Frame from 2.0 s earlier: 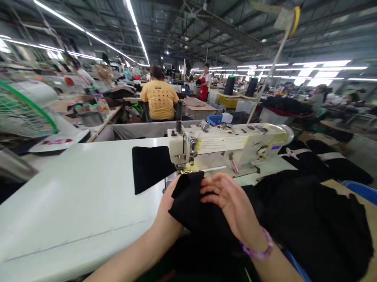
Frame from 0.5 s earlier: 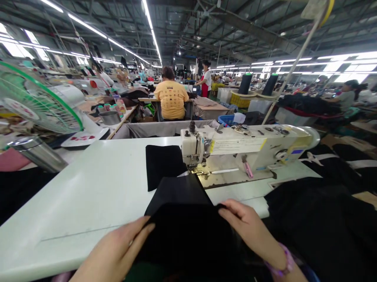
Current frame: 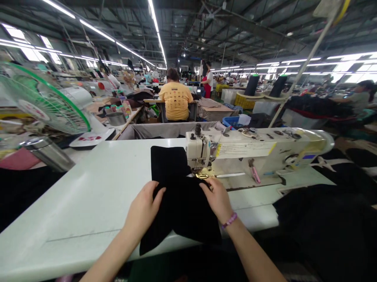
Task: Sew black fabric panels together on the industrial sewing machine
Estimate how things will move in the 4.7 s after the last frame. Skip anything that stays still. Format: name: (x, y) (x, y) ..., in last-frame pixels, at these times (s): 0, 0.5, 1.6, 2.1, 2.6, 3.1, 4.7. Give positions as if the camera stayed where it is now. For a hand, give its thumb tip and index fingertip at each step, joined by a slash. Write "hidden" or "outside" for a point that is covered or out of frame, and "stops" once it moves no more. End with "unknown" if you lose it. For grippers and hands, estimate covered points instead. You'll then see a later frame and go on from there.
black fabric panel: (183, 210) (192, 207) (176, 232) (183, 229) (183, 224) (185, 222) (154, 227)
left hand: (162, 190)/(160, 192) (160, 193)/(154, 196) (154, 200)/(155, 197) (152, 197)/(153, 201) (150, 194)/(148, 201) (152, 191)/(149, 199) (166, 164)/(162, 163)
right hand: (203, 185)/(203, 187) (232, 191)/(231, 184) (204, 195)/(207, 199) (225, 200)/(226, 194) (230, 198)/(231, 192) (231, 197)/(233, 192) (207, 259)/(213, 245)

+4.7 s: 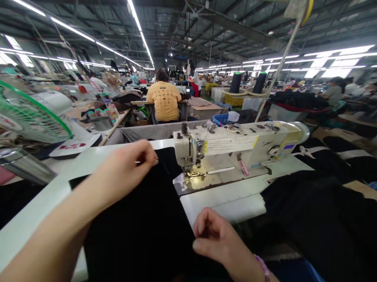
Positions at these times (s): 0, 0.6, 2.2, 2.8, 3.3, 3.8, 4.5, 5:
black fabric panel: (138, 227) (165, 218) (162, 181) (157, 162) (158, 168) stops
black fabric panel: hidden hidden hidden hidden (305, 214) (211, 213) (193, 226) (184, 233)
left hand: (153, 165)/(148, 165) (184, 176)/(181, 174) (186, 206)/(193, 206) (180, 178)/(184, 181) (201, 216)/(210, 193) (181, 181)/(185, 177) unknown
right hand: (195, 252)/(201, 238) (203, 231)/(195, 233) (237, 198)/(233, 197) unknown

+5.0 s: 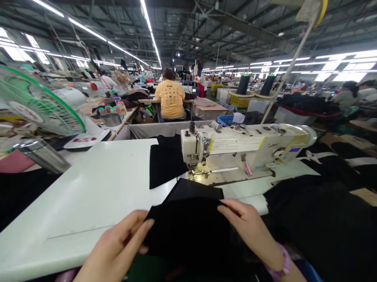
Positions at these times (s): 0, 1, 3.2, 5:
black fabric panel: (188, 223) (189, 213) (153, 215) (169, 173)
right hand: (219, 205)/(214, 207) (218, 190)/(219, 191) (203, 238)/(202, 236) (288, 206)/(290, 207)

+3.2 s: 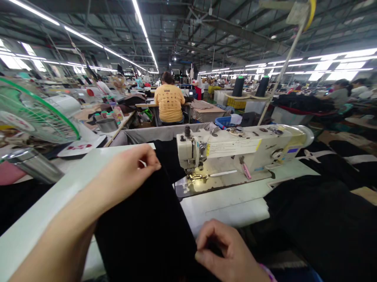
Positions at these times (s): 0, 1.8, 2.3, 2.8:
black fabric panel: (144, 231) (164, 181) (161, 162) (162, 166)
right hand: (201, 252)/(200, 250) (290, 211)/(292, 211) unknown

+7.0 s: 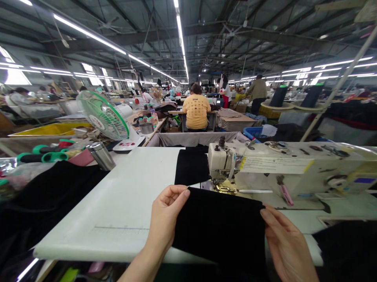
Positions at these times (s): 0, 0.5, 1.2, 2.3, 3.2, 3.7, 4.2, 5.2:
black fabric panel: (221, 229) (227, 226) (206, 214) (200, 221) (198, 180) (195, 165) (193, 170) (193, 170)
black fabric panel: hidden hidden hidden hidden hidden hidden outside (243, 227)
left hand: (190, 191)/(187, 192) (192, 197)/(179, 192) (185, 175)/(170, 173) (212, 182)/(212, 180) (216, 205)/(220, 210) (212, 185)/(216, 188) (277, 278)/(270, 208) (221, 200)/(219, 208)
right hand: (262, 211)/(263, 205) (262, 206)/(260, 205) (250, 238)/(250, 234) (237, 250)/(227, 248) outside unknown

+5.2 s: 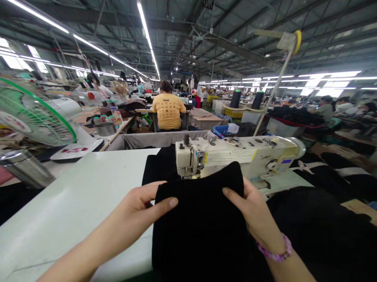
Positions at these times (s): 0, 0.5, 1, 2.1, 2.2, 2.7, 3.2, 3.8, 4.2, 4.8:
black fabric panel: (200, 219) (195, 195) (180, 246) (176, 230) (180, 228) (179, 229) (177, 230) (170, 226) (173, 227) (160, 236)
right hand: (223, 186)/(222, 177) (308, 201)/(283, 192) (209, 223)/(212, 234) unknown

